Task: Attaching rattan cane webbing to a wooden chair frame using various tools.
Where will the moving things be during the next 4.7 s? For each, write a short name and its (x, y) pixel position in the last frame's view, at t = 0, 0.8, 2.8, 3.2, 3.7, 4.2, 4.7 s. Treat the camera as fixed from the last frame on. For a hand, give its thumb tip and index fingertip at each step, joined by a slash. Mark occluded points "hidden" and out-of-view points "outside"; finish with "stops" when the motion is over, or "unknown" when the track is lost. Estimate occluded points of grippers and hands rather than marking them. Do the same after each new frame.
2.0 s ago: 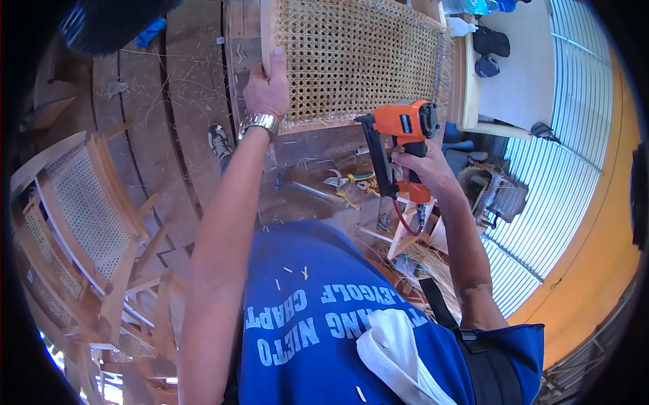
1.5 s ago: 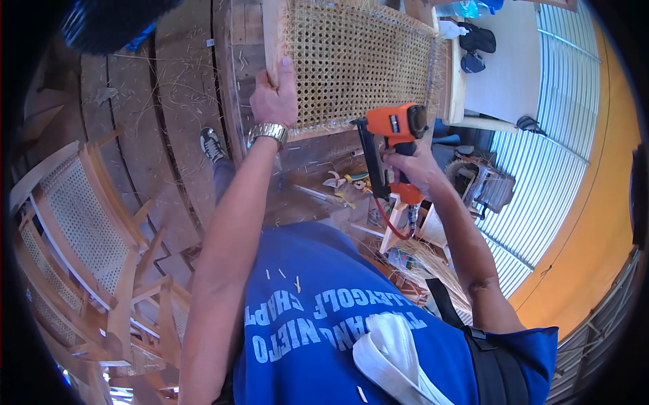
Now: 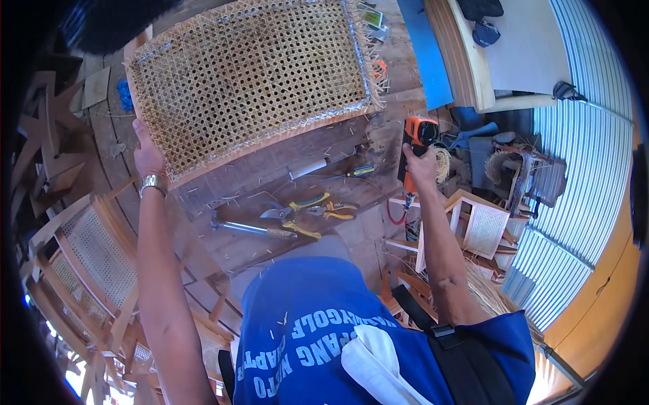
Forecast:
orange pneumatic staple gun: (418, 144) (401, 134) (398, 145) stops
metal-handled hammer: (248, 229) (248, 229) (335, 148) (348, 136) (330, 136) (309, 145) (285, 152)
right hand: (405, 146)/(414, 147) (393, 143)/(412, 129) (343, 171)/(347, 179) (347, 156)/(352, 161) (340, 153)/(349, 156) (322, 160)/(332, 160) (300, 170)/(308, 173)

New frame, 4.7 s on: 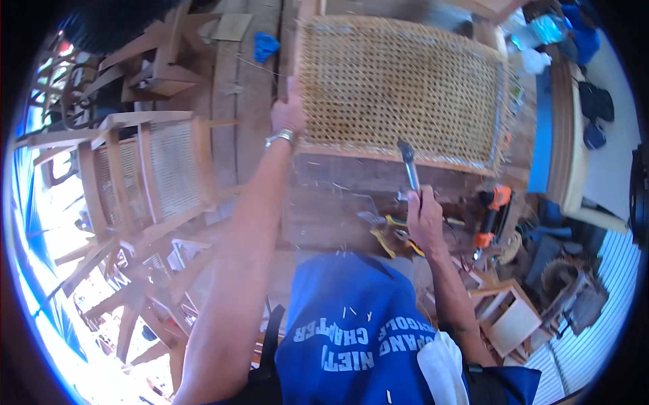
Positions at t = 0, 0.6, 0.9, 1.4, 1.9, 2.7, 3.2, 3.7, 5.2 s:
metal-handled hammer: (412, 173) (356, 139) (336, 122) (334, 119) (327, 124) (346, 118) (333, 117) (338, 112) (339, 84)
left hand: (294, 75)/(292, 101) (295, 77)/(305, 91) (298, 77)/(314, 88) (303, 79)/(322, 89) stops
right hand: (412, 194)/(416, 200) (355, 164)/(359, 152) (335, 147)/(345, 127) (328, 140)/(333, 128) (327, 143)/(334, 130) (335, 140)/(339, 133) (328, 138)/(340, 117) (326, 136)/(336, 118) (330, 112)/(339, 103)

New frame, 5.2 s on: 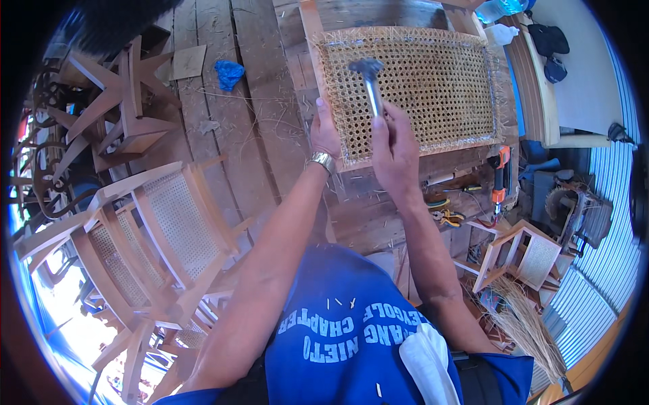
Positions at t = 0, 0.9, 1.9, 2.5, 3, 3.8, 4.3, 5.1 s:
orange pneumatic staple gun: (501, 171) (501, 171) (542, 132) (384, 50) (385, 40) (368, 47) (366, 53) (365, 57)
metal-handled hammer: (374, 98) (381, 223) stops
wooden chair frame with cane webbing: (411, 93) (395, 90) (410, 88) (409, 91) stops
left hand: (318, 100)/(329, 101) (301, 100)/(295, 102) (326, 100)/(311, 106) (338, 102)/(322, 103) (338, 93)/(328, 98) (334, 93)/(330, 98) (338, 94)/(326, 93) (332, 91)/(324, 92)
right hand: (378, 126)/(380, 116) (485, 179)/(505, 180) (533, 154)/(534, 144) (412, 68)/(413, 55) (411, 60)/(412, 48) (397, 66)/(401, 55) (395, 69)/(399, 58) (397, 73)/(388, 59)

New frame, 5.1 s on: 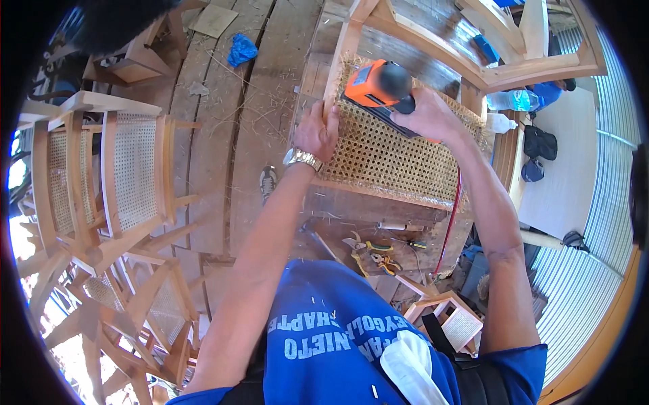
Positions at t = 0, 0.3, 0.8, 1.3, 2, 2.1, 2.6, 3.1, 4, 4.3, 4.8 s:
orange pneumatic staple gun: (379, 91) (378, 96) (374, 99) (372, 107) (373, 103) (371, 107) (383, 106) (376, 105) (380, 108) (375, 108) (378, 116)
right hand: (398, 117)/(395, 102) (395, 123)/(401, 112) (391, 123)/(397, 113) (389, 133)/(395, 121) (389, 129)/(395, 120) (388, 131)/(394, 120) (394, 132)/(400, 121) (390, 132)/(394, 122) (392, 133)/(399, 123) (388, 132)/(397, 125) (389, 144)/(392, 132)

